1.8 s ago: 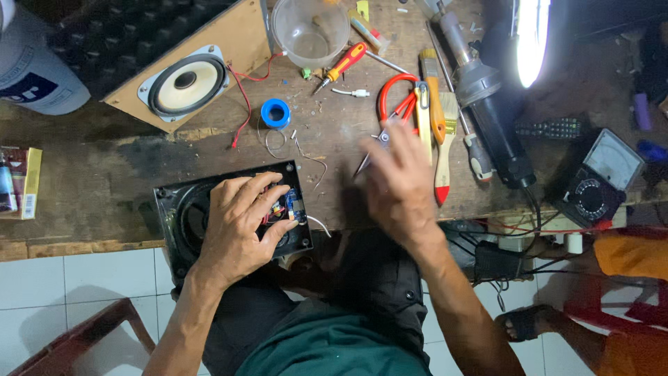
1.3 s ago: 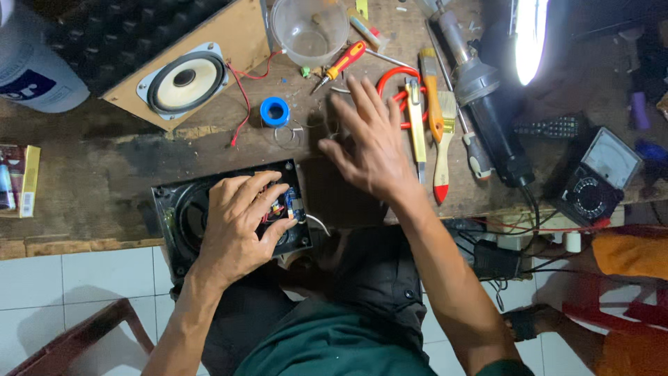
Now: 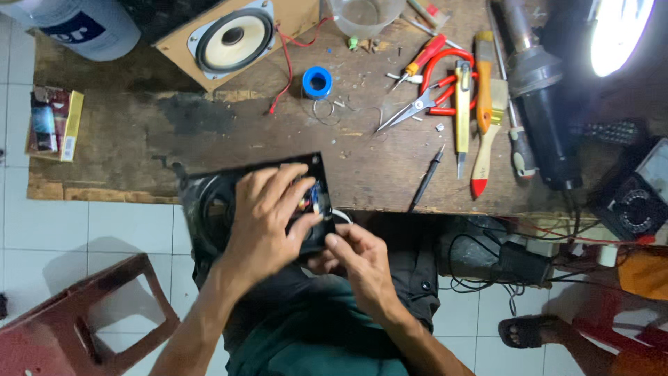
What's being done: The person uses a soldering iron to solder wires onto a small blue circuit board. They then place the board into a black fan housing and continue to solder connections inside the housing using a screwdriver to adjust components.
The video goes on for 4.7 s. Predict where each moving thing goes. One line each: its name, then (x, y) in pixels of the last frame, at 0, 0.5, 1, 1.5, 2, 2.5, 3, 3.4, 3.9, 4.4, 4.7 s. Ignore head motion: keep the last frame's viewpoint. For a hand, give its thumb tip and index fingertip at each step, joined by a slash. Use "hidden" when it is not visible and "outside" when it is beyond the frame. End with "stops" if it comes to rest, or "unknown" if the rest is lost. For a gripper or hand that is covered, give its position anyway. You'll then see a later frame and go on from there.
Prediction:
black plastic housing with blue circuit board: (257, 211) (237, 293) (254, 176) (257, 175) (256, 176) (255, 178) (258, 176) (282, 174) stops
blue solder spool: (316, 81) (316, 81) (316, 81) (320, 86) (391, 102) (337, 102) stops
yellow utility knife: (462, 117) (462, 117) (462, 117) (462, 117) (462, 117) (462, 117) (461, 96) (439, 104) (410, 112) (395, 110) (388, 114)
orange-handled paintbrush: (483, 81) (483, 81) (483, 81) (483, 81) (483, 81) (483, 81) (483, 81) (470, 77) stops
left hand: (316, 218)/(312, 183) (296, 276)/(281, 248) (319, 177)/(308, 145) (314, 179)/(304, 148) (319, 178)/(308, 144) (319, 180)/(309, 145) (322, 180)/(313, 146) (345, 178)/(337, 145) stops
right hand: (328, 238)/(323, 235) (313, 297)/(311, 297) (320, 200)/(318, 208) (323, 108)/(323, 94) (382, 116)/(388, 110) (379, 120)/(400, 88) (438, 135)/(452, 110) (423, 142)/(430, 127) (415, 146)/(424, 128) (401, 152)/(405, 129) (404, 153)/(399, 130)

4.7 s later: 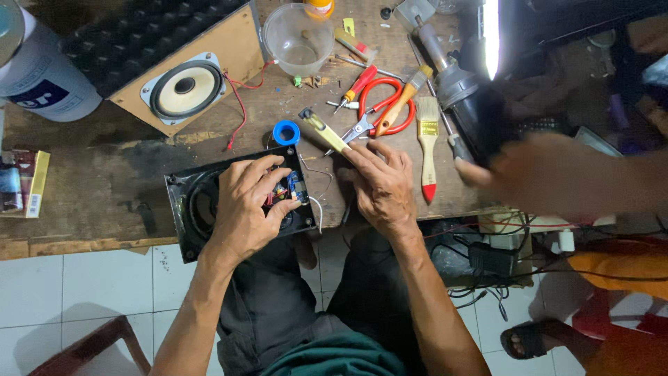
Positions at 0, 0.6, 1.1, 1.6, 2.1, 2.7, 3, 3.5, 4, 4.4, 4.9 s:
yellow utility knife: (330, 137) (295, 145) stops
red and yellow screwdriver: (358, 86) (358, 86) (358, 86) (358, 86) (358, 86) (358, 86) (358, 86) (358, 86) (358, 86) (357, 90) (371, 74)
right hand: (352, 171)/(343, 150) (320, 92)/(317, 87) (331, 100)/(333, 97) (304, 173)/(304, 171) (304, 168)/(297, 169) (295, 167)/(300, 170) (290, 168)/(299, 172) (288, 164)/(296, 172) (300, 168)/(292, 167) (354, 87)/(358, 68) (371, 83)/(391, 53)

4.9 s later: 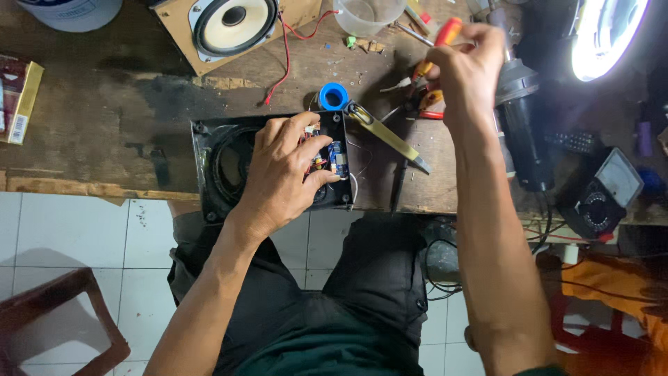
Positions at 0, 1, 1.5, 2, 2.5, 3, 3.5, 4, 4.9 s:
red and yellow screwdriver: (434, 50) (371, 138) (370, 140) (370, 142) (365, 144) (364, 145) (358, 131) hidden hidden
right hand: (435, 60)/(463, 32) (367, 143)/(367, 127) (365, 145)/(367, 128) (365, 144)/(366, 131) (364, 149)/(359, 140) (362, 149)/(359, 141) (341, 132)/(348, 130) (346, 120)/(343, 115) (335, 124)/(343, 113)

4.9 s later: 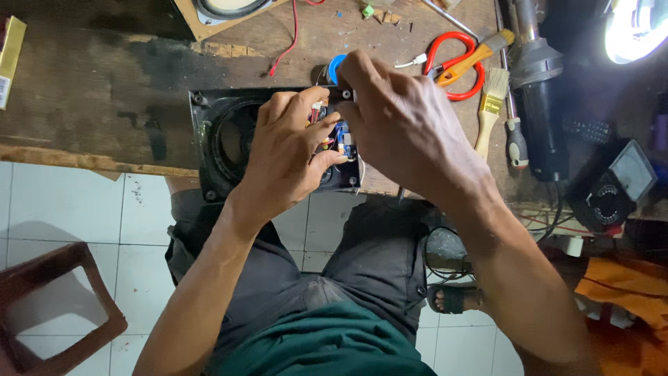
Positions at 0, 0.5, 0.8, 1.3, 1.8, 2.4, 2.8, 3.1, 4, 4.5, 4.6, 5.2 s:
red and yellow screwdriver: hidden hidden hidden (348, 113) (350, 112) (352, 111) (353, 108) (354, 105) (359, 110) (354, 98) (353, 98) (346, 98)
left hand: (341, 159)/(331, 125) (342, 162)/(330, 128) (342, 159)/(326, 132) (342, 159)/(336, 121) (343, 160)/(334, 122) (342, 155)/(342, 119) (341, 157)/(337, 126) (342, 152)/(339, 121) (342, 154)/(340, 119) (346, 159)/(336, 117) (342, 161)/(331, 124) (325, 148)/(323, 136)
right hand: (345, 101)/(354, 88) (330, 106)/(357, 89) (329, 101)/(354, 87) (350, 115)/(343, 95) (350, 104)/(354, 94) (343, 115)/(362, 95) (329, 115)/(369, 104) (341, 109)/(366, 93) (351, 118)/(356, 102) (339, 108)/(349, 46) (338, 113)/(337, 61) (333, 111)/(350, 88)

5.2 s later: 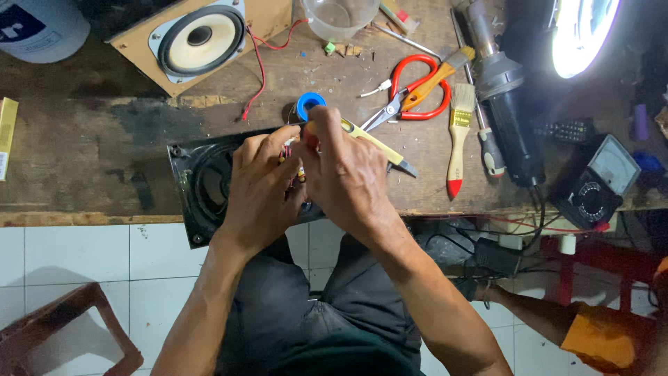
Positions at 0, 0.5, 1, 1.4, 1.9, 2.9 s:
red and yellow screwdriver: (311, 136) (319, 144) (374, 120) (420, 101) (366, 55) (369, 189)
left hand: (303, 179)/(299, 168) (324, 183)/(308, 158) (309, 179)/(310, 151) (320, 184)/(309, 153) (316, 186)/(310, 151) (309, 185)/(311, 150)
right hand: (301, 148)/(312, 128) (313, 145)/(309, 122) (313, 147)/(314, 121) (400, 114)/(413, 72) (358, 55)/(367, 51) (347, 188)/(342, 178)

